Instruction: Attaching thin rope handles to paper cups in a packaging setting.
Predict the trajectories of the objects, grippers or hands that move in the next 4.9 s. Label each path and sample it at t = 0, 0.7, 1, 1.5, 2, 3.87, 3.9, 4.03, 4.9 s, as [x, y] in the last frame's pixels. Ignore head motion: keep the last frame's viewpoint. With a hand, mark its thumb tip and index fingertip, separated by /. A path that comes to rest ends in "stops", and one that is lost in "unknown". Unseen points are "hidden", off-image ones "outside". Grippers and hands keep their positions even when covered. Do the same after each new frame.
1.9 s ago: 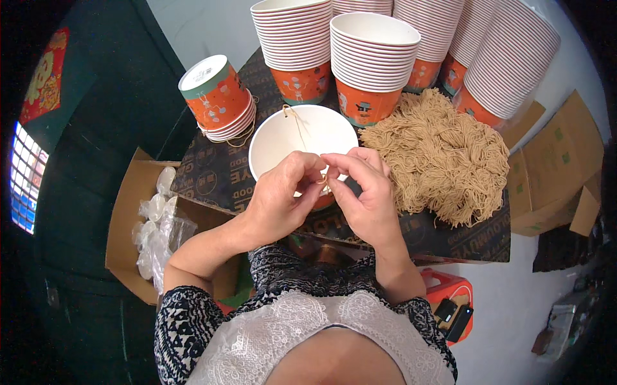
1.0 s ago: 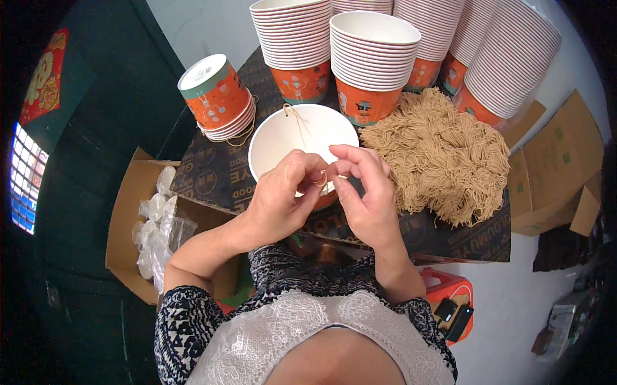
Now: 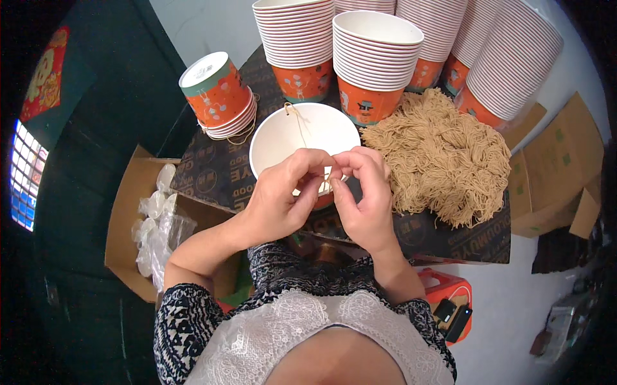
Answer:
orange Halloween paper cup: [305, 146] [312, 151] [310, 152] [308, 160] [306, 154] [315, 146] [316, 146] [317, 146] [321, 151]
thin tan rope piece: [305, 143] [318, 182] [315, 182] [314, 160] [311, 153] [317, 145] [316, 145] [324, 148] [334, 158]
left hand: [318, 179]/[330, 159] [310, 178]/[321, 139] [308, 170]/[312, 146] [309, 173]/[285, 186] [320, 185]/[310, 193] [318, 173]/[317, 171] [318, 174]/[317, 172] [317, 174]/[317, 173] [321, 196]/[324, 193]
right hand: [333, 183]/[336, 161] [346, 199]/[347, 192] [363, 195]/[364, 188] [310, 223]/[324, 216] [335, 197]/[335, 196] [330, 191]/[336, 186] [330, 191]/[336, 186] [329, 192]/[335, 188] [341, 183]/[350, 180]

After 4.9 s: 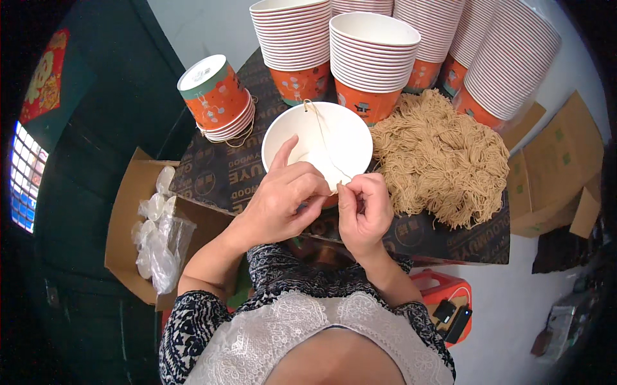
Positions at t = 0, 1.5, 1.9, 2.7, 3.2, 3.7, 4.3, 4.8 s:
orange Halloween paper cup: [317, 153] [312, 152] [314, 150] [316, 153] [324, 155] [319, 160] [112, 113] [194, 65]
thin tan rope piece: [331, 160] [344, 154] [346, 154] [352, 158] [363, 173] [341, 175] [153, 134] hidden
left hand: [318, 198]/[321, 195] [324, 198]/[327, 190] [327, 195]/[327, 189] [317, 191]/[319, 189] [309, 190]/[313, 190] [276, 158]/[264, 164] [135, 74]/[131, 73] [247, 53]/[240, 48]
right hand: [338, 185]/[347, 182] [340, 191]/[341, 188] [339, 190]/[340, 189] [343, 198]/[347, 194] [361, 202]/[363, 204] [317, 231]/[317, 228] [352, 232]/[345, 225] [363, 228]/[354, 223]

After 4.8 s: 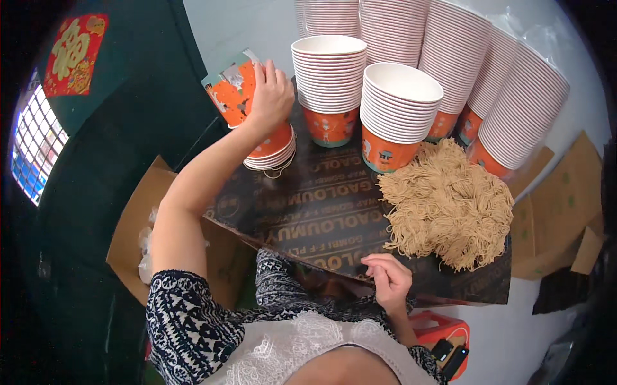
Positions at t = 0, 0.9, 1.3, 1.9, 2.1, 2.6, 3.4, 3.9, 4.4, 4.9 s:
orange Halloween paper cup: [234, 91] [260, 120] stops
orange Halloween paper cup: [403, 86] [403, 86] [412, 87] [411, 86] [414, 83] [419, 92] [329, 190] [323, 192] [323, 204] [314, 190]
thin tan rope piece: hidden hidden hidden hidden hidden hidden hidden [328, 278] [345, 232] [343, 236]
left hand: [284, 88]/[277, 82] [368, 106]/[361, 85] [391, 95]/[391, 94] [400, 95]/[398, 92] [400, 81]/[400, 78] [372, 52]/[389, 40] [281, 184]/[293, 178] [274, 182]/[285, 176] [270, 208]/[280, 195] [306, 224]/[308, 219]
right hand: [375, 266]/[368, 260] [369, 262]/[363, 259] [364, 266]/[361, 261] [362, 266]/[360, 262] [362, 266]/[360, 261] [378, 260]/[375, 256] [395, 206]/[394, 203] [346, 279]/[341, 274] [347, 240]/[353, 236] [347, 243]/[348, 243]

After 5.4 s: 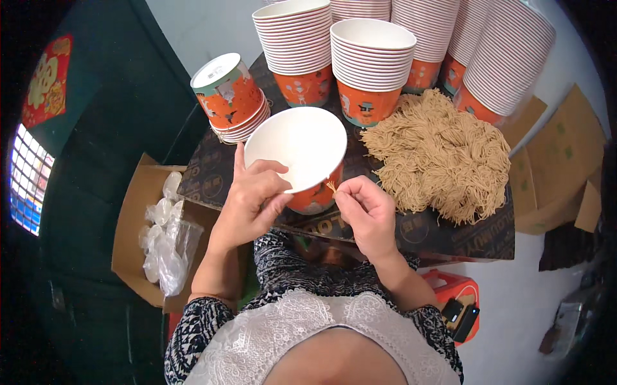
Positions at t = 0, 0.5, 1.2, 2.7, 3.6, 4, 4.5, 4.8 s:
thin tan rope piece: [333, 189] [326, 221] [332, 230] [339, 186] [339, 188] [344, 175] [350, 175] [346, 167]
left hand: [286, 196]/[286, 192] [322, 225]/[299, 230] [324, 228]/[321, 229] [313, 171]/[325, 155] [324, 174]/[322, 173] [334, 179]/[322, 183] [342, 176]/[336, 181] [347, 186]/[343, 187]
right hand: [337, 196]/[337, 199] [334, 225]/[334, 222] [334, 232]/[338, 230] [341, 189]/[347, 192] [343, 203]/[346, 192] [354, 174]/[354, 168] [357, 177]/[356, 174] [354, 170]/[355, 162]

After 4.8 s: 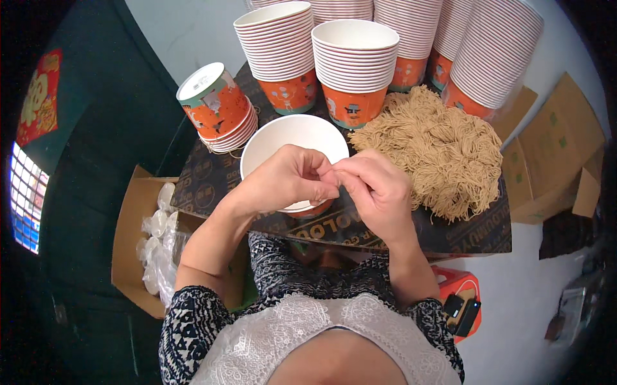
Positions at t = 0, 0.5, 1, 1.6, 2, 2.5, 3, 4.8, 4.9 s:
orange Halloween paper cup: [296, 164] [300, 162] [302, 164] [303, 165] [304, 164] [299, 162] [304, 158] [308, 159] [310, 160]
thin tan rope piece: [333, 171] [342, 171] [338, 175] [342, 176] [341, 182] [340, 169] [329, 179] [334, 191] [334, 193]
left hand: [335, 191]/[331, 192] [336, 182]/[330, 187] [338, 184]/[333, 184] [335, 187]/[334, 184] [334, 192]/[332, 187] [328, 192]/[331, 184] [319, 188]/[317, 182] [321, 191]/[317, 187] [322, 195]/[319, 190]
right hand: [340, 174]/[341, 166] [360, 186]/[354, 179] [342, 190]/[345, 180] [342, 191]/[346, 187] [343, 194]/[346, 189] [345, 183]/[341, 167] [337, 183]/[331, 166] [340, 189]/[344, 186] [339, 186]/[344, 182]

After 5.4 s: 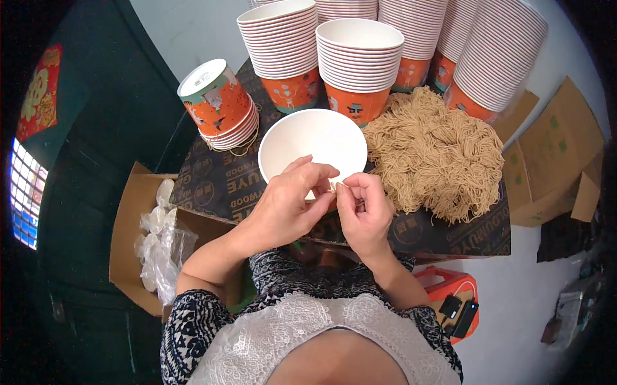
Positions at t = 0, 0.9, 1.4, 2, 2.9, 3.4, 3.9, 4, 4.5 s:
orange Halloween paper cup: [313, 158] [316, 159] [312, 159] [309, 159] [310, 159] [303, 157] [292, 152] stops
thin tan rope piece: [335, 188] [331, 195] [330, 191] [330, 194] [336, 204] [339, 213] [332, 182] [341, 175] [355, 164]
left hand: [328, 194]/[328, 181] [328, 188]/[327, 188] [309, 202]/[319, 192] [321, 203]/[324, 190] [312, 192]/[311, 190] [262, 187]/[274, 174] [303, 167]/[308, 121] [293, 179]/[295, 142] [341, 233]/[339, 231]
right hand: [337, 186]/[346, 181] [335, 199]/[339, 196] [335, 197]/[338, 194] [333, 198]/[335, 195] [347, 215]/[349, 212] [349, 245]/[346, 240] [338, 257]/[331, 254] [376, 224]/[361, 230] [383, 186]/[370, 195]

